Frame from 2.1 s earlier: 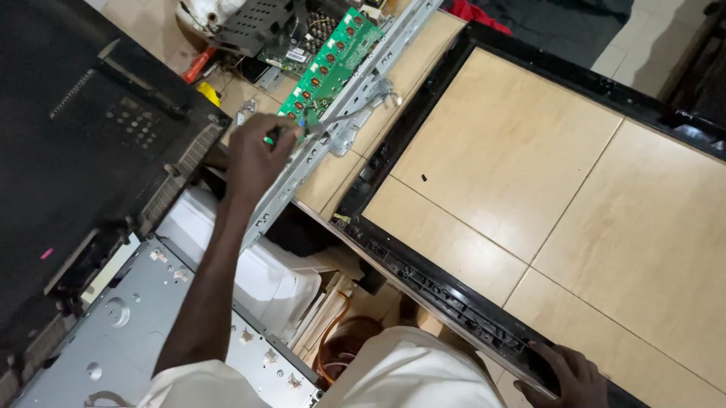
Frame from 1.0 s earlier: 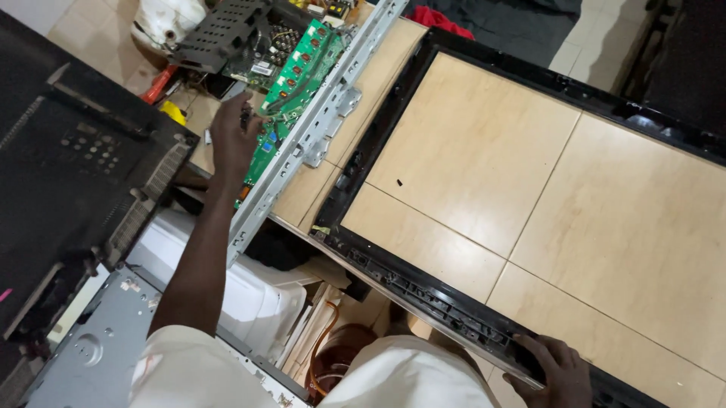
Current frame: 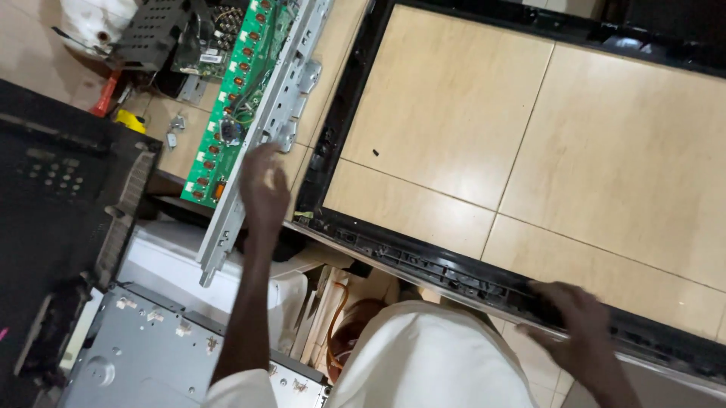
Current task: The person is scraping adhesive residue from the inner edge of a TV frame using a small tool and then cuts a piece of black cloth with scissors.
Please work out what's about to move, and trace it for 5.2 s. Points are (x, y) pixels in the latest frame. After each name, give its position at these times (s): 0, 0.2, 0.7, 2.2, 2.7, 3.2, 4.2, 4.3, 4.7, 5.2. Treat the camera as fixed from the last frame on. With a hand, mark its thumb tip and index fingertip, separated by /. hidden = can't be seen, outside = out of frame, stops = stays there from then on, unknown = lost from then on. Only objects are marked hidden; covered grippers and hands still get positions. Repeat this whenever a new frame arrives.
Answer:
black plastic TV frame: (524, 301) (524, 301) (516, 303) (559, 328) (657, 341) stops
left hand: (276, 166)/(278, 145) (300, 174)/(294, 161) (299, 177)/(296, 162) unknown
right hand: (519, 329)/(532, 285) (648, 325)/(678, 302) outside outside outside outside outside outside outside outside

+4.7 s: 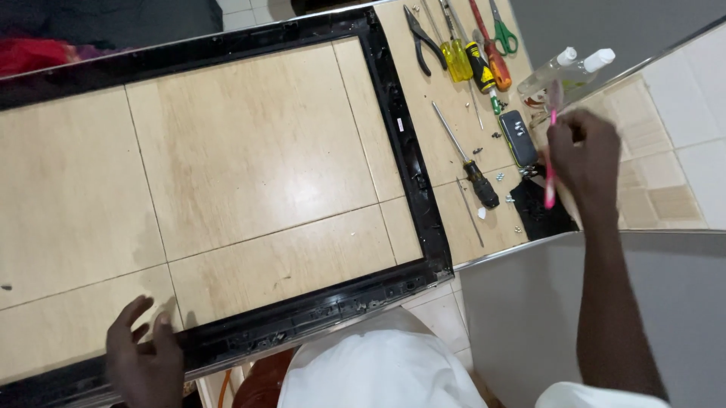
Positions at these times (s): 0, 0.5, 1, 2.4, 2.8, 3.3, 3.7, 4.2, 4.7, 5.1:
pink toothbrush: (551, 147) (436, 209) (400, 214) (429, 255) (440, 252) (458, 238) (424, 210) (406, 200) (411, 213) (422, 267)
left hand: (160, 318)/(143, 299) (358, 208)/(353, 177) (375, 174)/(387, 155) (366, 172)/(386, 150) (365, 175)/(386, 151) (365, 173)/(387, 149) (366, 170)/(391, 145) (366, 172)/(390, 146) (366, 174)/(388, 149) (369, 177)/(386, 148)
right hand: (558, 129)/(548, 134) (445, 226)/(440, 209) (404, 233)/(403, 210) (436, 282)/(429, 262) (454, 270)/(444, 249) (463, 264)/(464, 241) (433, 242)/(429, 216) (404, 230)/(402, 209) (417, 236)/(411, 214) (427, 292)/(427, 269)

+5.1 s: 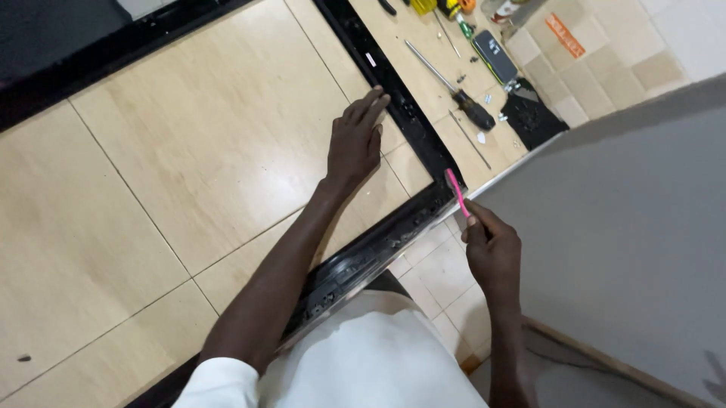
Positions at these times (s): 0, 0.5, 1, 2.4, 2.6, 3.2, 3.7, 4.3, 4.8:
black plastic TV frame: (312, 300) (312, 300) (312, 300) (262, 322) (244, 305) (223, 285) (197, 299) (171, 303) (171, 303)
pink toothbrush: (461, 201) (454, 182) (453, 195) (456, 128) (448, 115) (429, 91) (407, 133) (335, 190) (370, 162)
left hand: (378, 133)/(388, 98) (426, 205)/(417, 161) (426, 204)/(417, 155) (231, 374)/(207, 326) (207, 358)/(188, 311) (180, 345)/(158, 293) (234, 308)/(188, 260) (242, 230)/(217, 215) (231, 231)/(212, 215)
right hand: (474, 222)/(465, 201) (467, 199)/(458, 179) (465, 215)/(452, 198) (451, 144)/(456, 145) (439, 130)/(451, 134) (424, 100)/(437, 110) (421, 149)/(411, 136) (343, 175)/(340, 174) (385, 148)/(376, 145)

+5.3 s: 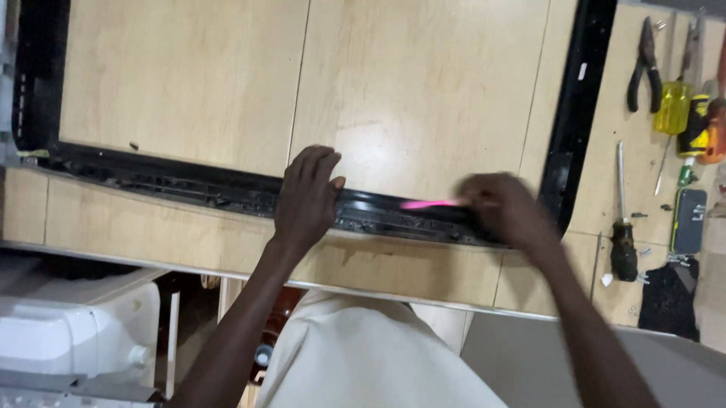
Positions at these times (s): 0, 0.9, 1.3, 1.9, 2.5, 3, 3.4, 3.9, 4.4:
pink toothbrush: (439, 204) (282, 170) (341, 195) (272, 180) (183, 157) (99, 144) (71, 128) (77, 147) (61, 111)
left hand: (344, 179)/(338, 157) (201, 184)/(189, 151) (198, 180)/(188, 150) (120, 201)/(88, 171) (128, 194)/(109, 175) (116, 194)/(108, 177) (108, 194)/(103, 178) (114, 193)/(109, 178) (115, 193)/(107, 178)
right hand: (472, 200)/(460, 190) (305, 165)/(304, 160) (358, 188)/(358, 187) (285, 173)/(287, 168) (194, 150)/(202, 143) (126, 138)/(123, 131) (93, 127)/(97, 123) (99, 142)/(101, 138) (87, 116)/(86, 110)

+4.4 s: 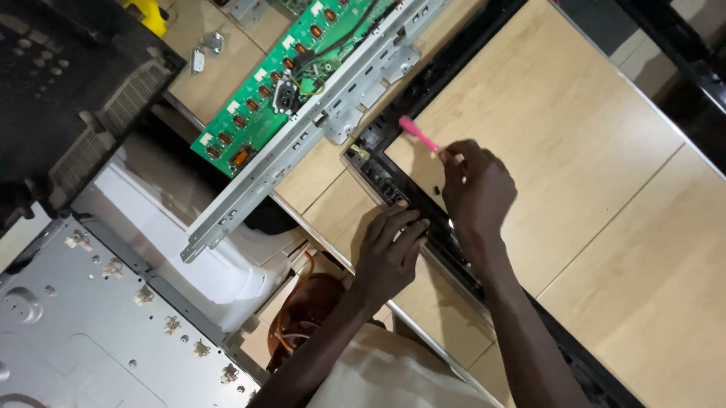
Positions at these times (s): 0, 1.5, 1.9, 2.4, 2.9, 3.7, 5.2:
pink toothbrush: (425, 139) (483, 94) (453, 117) (423, 184) (498, 272) (603, 357) (614, 376)
left hand: (428, 238)/(429, 221) (428, 241)/(433, 226) (430, 240)/(434, 225) (428, 240)/(431, 221) (424, 240)/(421, 227) (430, 244)/(425, 233) (434, 249)/(436, 240)
right hand: (445, 159)/(447, 154) (506, 114)/(502, 109) (492, 145)/(480, 133) (453, 197)/(441, 183) (522, 285)/(521, 283) (642, 385)/(636, 378) (641, 394)/(633, 385)

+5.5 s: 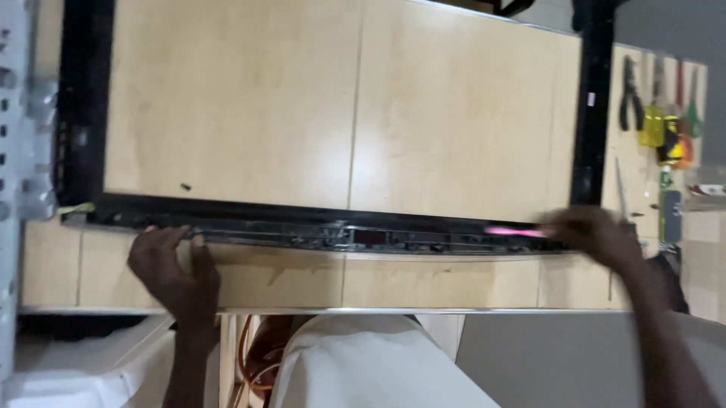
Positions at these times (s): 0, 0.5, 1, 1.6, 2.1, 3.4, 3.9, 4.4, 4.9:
pink toothbrush: (522, 232) (355, 215) (239, 192) (151, 187) (206, 203) (116, 160) (149, 59) (310, 213) (512, 215)
left hand: (195, 237)/(187, 230) (184, 235)/(176, 229) (185, 231)/(171, 224) (169, 233)/(159, 226) (172, 233)/(162, 227) (172, 233)/(161, 224) (173, 232)/(163, 225) (188, 235)/(179, 228) (186, 239)/(180, 232)
right hand: (550, 231)/(542, 220) (373, 210)/(377, 201) (261, 182)/(270, 179) (180, 180)/(174, 173) (238, 203)/(223, 200) (160, 150)/(148, 148) (186, 69)/(172, 66) (335, 213)/(331, 208) (544, 224)/(540, 213)

